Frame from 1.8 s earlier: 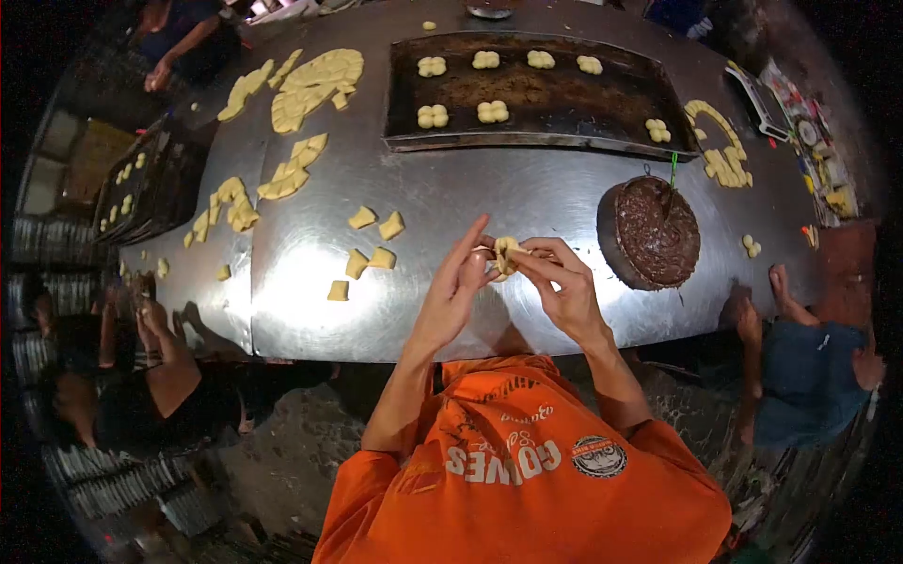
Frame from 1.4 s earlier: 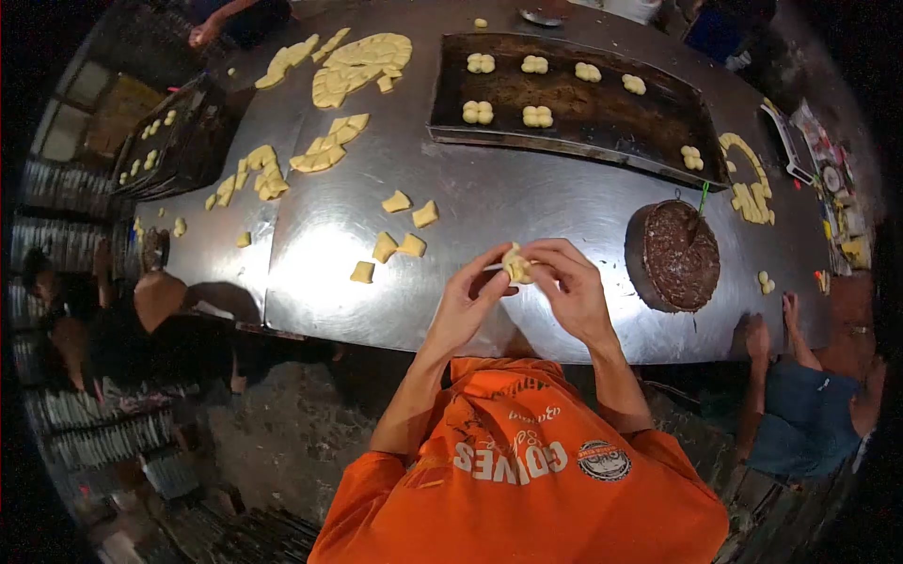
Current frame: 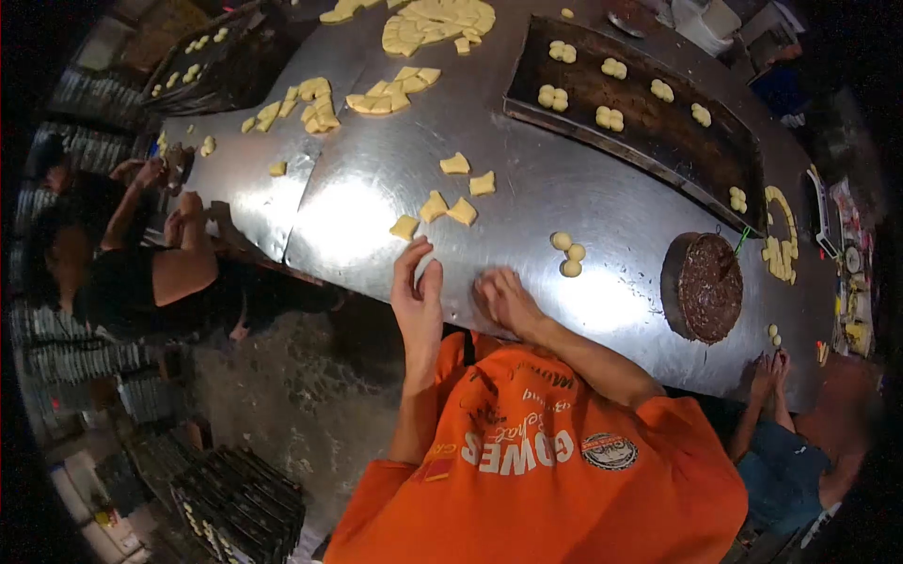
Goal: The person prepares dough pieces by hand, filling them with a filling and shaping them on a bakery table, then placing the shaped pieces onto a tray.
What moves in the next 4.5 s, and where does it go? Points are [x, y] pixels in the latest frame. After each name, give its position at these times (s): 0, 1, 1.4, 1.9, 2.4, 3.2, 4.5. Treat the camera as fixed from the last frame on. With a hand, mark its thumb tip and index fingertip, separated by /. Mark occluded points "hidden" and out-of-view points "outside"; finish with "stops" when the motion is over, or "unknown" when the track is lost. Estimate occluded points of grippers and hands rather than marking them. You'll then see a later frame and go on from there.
filled dough ball: hidden hidden [526, 265] [557, 252] [557, 253] [534, 260] [557, 230]
cluster of dough balls: [570, 252] [570, 252] [570, 252] [570, 252] [574, 253] [545, 259] [561, 231]
left hand: [435, 264]/[428, 246] [422, 260]/[421, 246] [506, 274]/[498, 249] [557, 261]/[557, 231] [554, 258]/[571, 227] [526, 272]/[536, 242] [481, 231]/[474, 205]
right hand: [489, 283]/[489, 275] [501, 273]/[499, 257] [544, 231]/[547, 221] [608, 272]/[611, 262] [569, 273]/[586, 244] [544, 275]/[541, 247] [552, 239]/[556, 220]

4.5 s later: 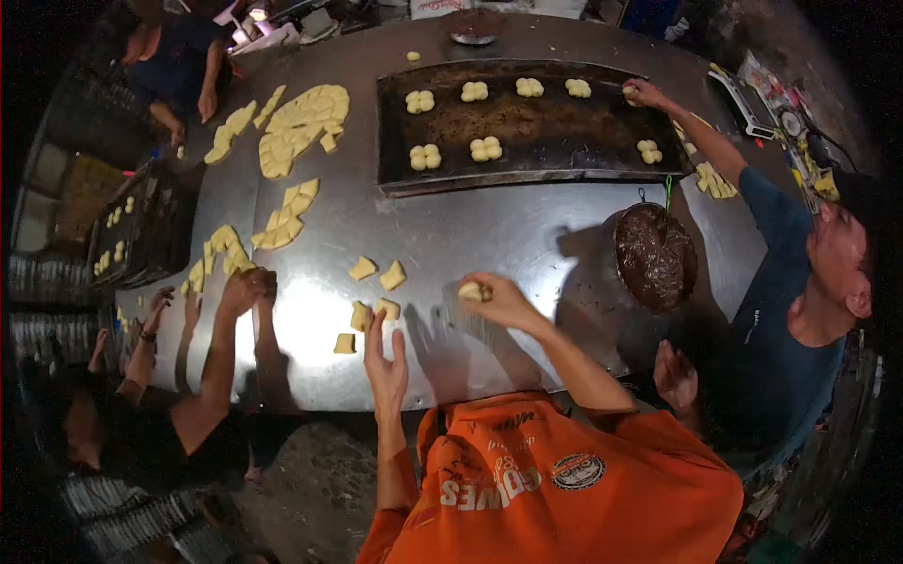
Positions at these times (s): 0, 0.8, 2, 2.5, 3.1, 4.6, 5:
filled dough ball: [471, 292] [540, 143] stops
cluster of dough balls: [476, 290] [541, 140] stops
yellow dough piece: [392, 275] [392, 275] [458, 303] [491, 312] [522, 324] [532, 306] [496, 306]
left hand: [398, 331]/[384, 310] [381, 312]/[375, 297] [445, 310]/[439, 288] [483, 316]/[483, 297] [523, 323]/[520, 319] [520, 296]/[523, 272] [478, 319]/[479, 279]
right hand: [468, 303]/[466, 283] [531, 152]/[531, 123] [464, 312]/[455, 297] [503, 320]/[494, 304] [549, 326]/[534, 315] [565, 306]/[549, 291] [513, 322]/[503, 304]

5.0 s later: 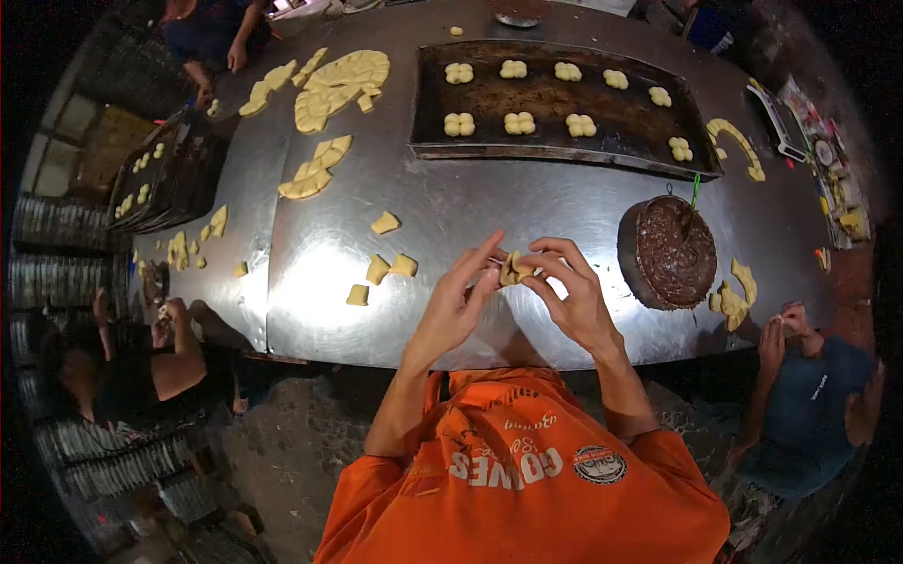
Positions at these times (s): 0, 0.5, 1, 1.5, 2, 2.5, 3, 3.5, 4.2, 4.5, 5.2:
yellow dough piece: [514, 268] [486, 269] [466, 272] [486, 291] hidden hidden hidden [511, 282] [490, 257] stops
yellow dough piece: [404, 265] [404, 265] [404, 265] [404, 265] [404, 265] [408, 259] [406, 271] [322, 318] [521, 265] [602, 294] [641, 276]
left hand: [495, 270]/[500, 232] [475, 279]/[482, 259] [465, 277]/[460, 262] [425, 286]/[411, 265] [374, 295]/[378, 289] [418, 260]/[407, 262] [408, 276]/[399, 263] [316, 321]/[317, 311] [511, 268]/[506, 262] [566, 305]/[568, 295] [562, 278]/[565, 263]
right hand: [530, 280]/[522, 261] [499, 278]/[494, 262] [483, 279]/[483, 264] [499, 310]/[495, 303] [479, 303]/[477, 295] [479, 293]/[479, 283] [497, 294]/[494, 285] [508, 291]/[511, 267] [536, 269]/[524, 255] [612, 295]/[605, 281] [645, 276]/[639, 269]

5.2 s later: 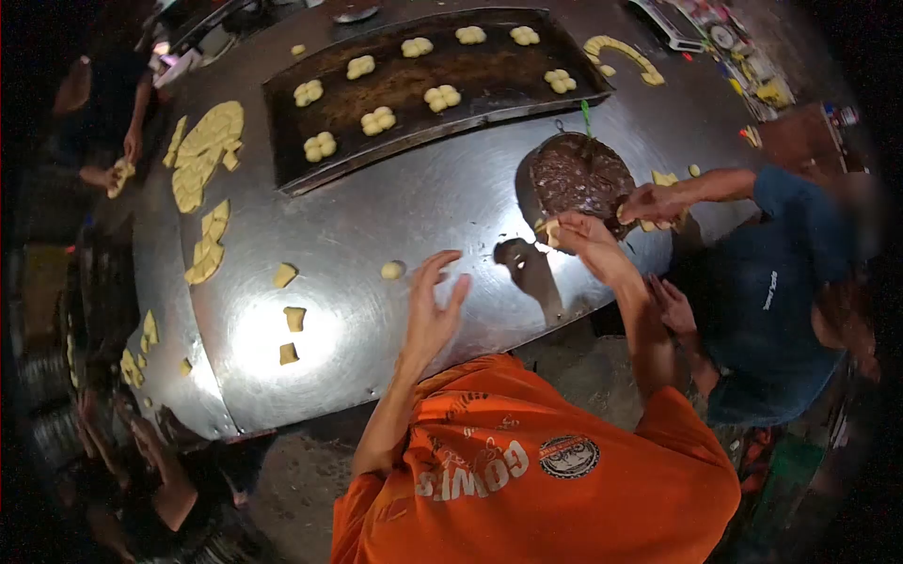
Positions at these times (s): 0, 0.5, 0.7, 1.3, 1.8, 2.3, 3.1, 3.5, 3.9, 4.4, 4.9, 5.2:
yellow dough piece: [550, 231] [424, 286] [391, 304] [359, 337] [350, 339] [331, 348] hidden hidden hidden hidden [418, 311] [404, 268]
yellow dough piece: [295, 319] [295, 319] [295, 319] [295, 319] [295, 319] [295, 319] [295, 319] [295, 319] [301, 318] [309, 345] [301, 388] [322, 356]
left hand: [456, 274]/[456, 256] [391, 285]/[389, 254] [361, 322]/[352, 276] [365, 341]/[357, 311] [361, 348]/[347, 337] [340, 354]/[325, 331] [290, 411]/[282, 400] [275, 344]/[262, 334] [311, 322]/[295, 313] [313, 350]/[305, 338] [300, 391]/[295, 380] [313, 363]/[313, 347]
right hand: [554, 230]/[545, 224] [454, 283]/[437, 266] [419, 322]/[402, 281] [380, 345]/[362, 328] [363, 338]/[350, 324] [350, 340]/[339, 332] [365, 335]/[357, 331] [366, 332]/[359, 327] [371, 330]/[360, 323] [393, 342]/[381, 334] [420, 323]/[408, 301] [400, 282]/[389, 260]

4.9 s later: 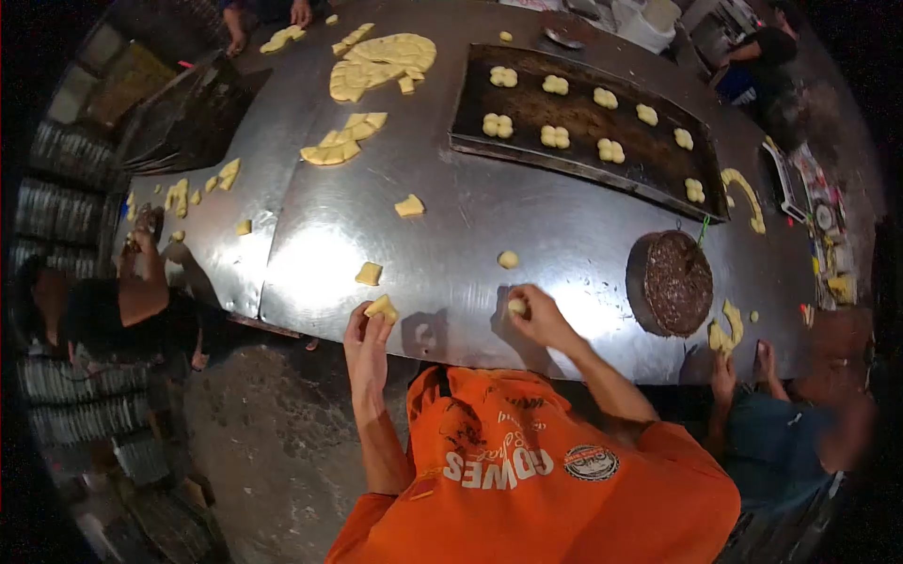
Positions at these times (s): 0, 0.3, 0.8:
yellow dough piece: [518, 305] [528, 263] [532, 263]
yellow dough piece: [381, 309] [427, 291] [515, 280]
left hand: [380, 311]/[377, 299] [418, 292]/[419, 280] [505, 278]/[499, 269]
right hand: [513, 315]/[513, 292] [518, 272]/[519, 249] [527, 283]/[516, 268]

